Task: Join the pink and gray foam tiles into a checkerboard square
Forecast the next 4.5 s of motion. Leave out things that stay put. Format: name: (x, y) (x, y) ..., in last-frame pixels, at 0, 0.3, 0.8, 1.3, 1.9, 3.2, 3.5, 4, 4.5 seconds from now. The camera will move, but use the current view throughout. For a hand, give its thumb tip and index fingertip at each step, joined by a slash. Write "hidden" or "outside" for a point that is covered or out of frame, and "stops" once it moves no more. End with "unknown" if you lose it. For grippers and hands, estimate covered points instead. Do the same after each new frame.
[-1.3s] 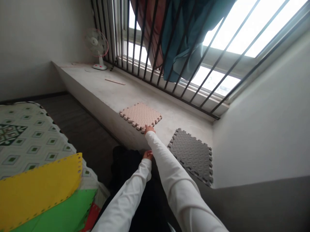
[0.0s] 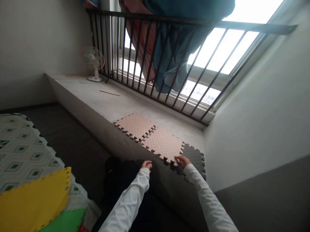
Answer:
pink foam tile: (164, 144) (161, 141) (154, 137) stops
right hand: (178, 162)/(174, 158) (175, 158)/(171, 154) (164, 154)/(161, 150) (162, 155)/(159, 151) (162, 156)/(160, 154) (162, 156)/(161, 157) (161, 156)/(162, 152) (162, 150)/(165, 146) (167, 146)/(168, 142)

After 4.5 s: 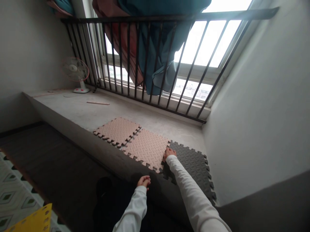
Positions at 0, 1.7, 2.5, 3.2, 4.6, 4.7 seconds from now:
pink foam tile: (118, 130) (135, 130) (187, 150) (189, 139) stops
right hand: (165, 154)/(166, 149) (145, 137)/(143, 134) (178, 167)/(180, 160) (181, 150)/(184, 147) (180, 149)/(186, 146) (184, 150)/(191, 148)

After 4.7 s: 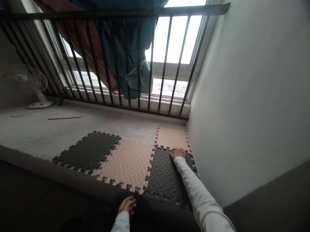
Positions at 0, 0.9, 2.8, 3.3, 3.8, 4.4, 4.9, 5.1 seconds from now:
right hand: (170, 153)/(177, 149) (155, 152)/(157, 146) (157, 147)/(159, 144) (157, 147)/(158, 148) (158, 151)/(162, 147) (156, 152)/(158, 148) (102, 171)/(102, 167) (95, 167)/(96, 162)

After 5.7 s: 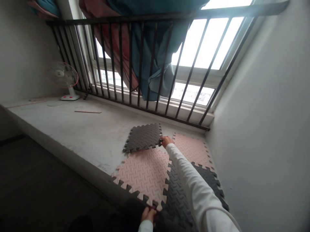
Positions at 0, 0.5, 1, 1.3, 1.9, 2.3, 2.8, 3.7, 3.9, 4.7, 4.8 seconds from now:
gray foam tile: (144, 137) (157, 138) stops
right hand: (162, 143)/(159, 140) (173, 150)/(171, 149) (174, 153)/(170, 152) (173, 152)/(170, 151) (172, 155)/(169, 151) (167, 157)/(169, 152) (164, 157)/(167, 151) (153, 151)/(155, 149) (150, 149)/(151, 146) (144, 148)/(144, 145) (144, 149)/(145, 144)

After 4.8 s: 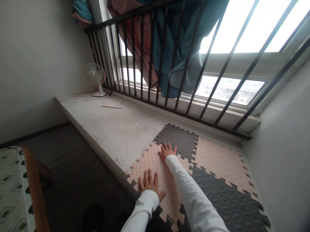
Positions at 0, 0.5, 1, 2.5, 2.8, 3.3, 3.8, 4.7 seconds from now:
left hand: (161, 191)/(155, 172) (162, 190)/(156, 172) (162, 191)/(155, 172) (160, 190)/(155, 174) (160, 191)/(155, 174) (158, 192)/(155, 174) (160, 193)/(156, 174) (158, 196)/(157, 183)
right hand: (160, 150)/(161, 145) (152, 145)/(152, 144) (152, 147)/(154, 142) (189, 143)/(192, 141) (187, 143)/(193, 142) (187, 140)/(194, 138) unknown

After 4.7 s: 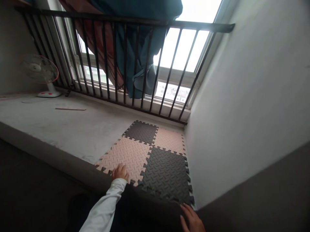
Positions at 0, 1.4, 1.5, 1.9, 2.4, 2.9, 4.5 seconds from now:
left hand: (125, 173)/(125, 166) (124, 187)/(129, 183) (125, 186)/(129, 182) (124, 187)/(128, 182) (122, 187)/(126, 183) (126, 182)/(127, 182) (130, 171)/(132, 176)

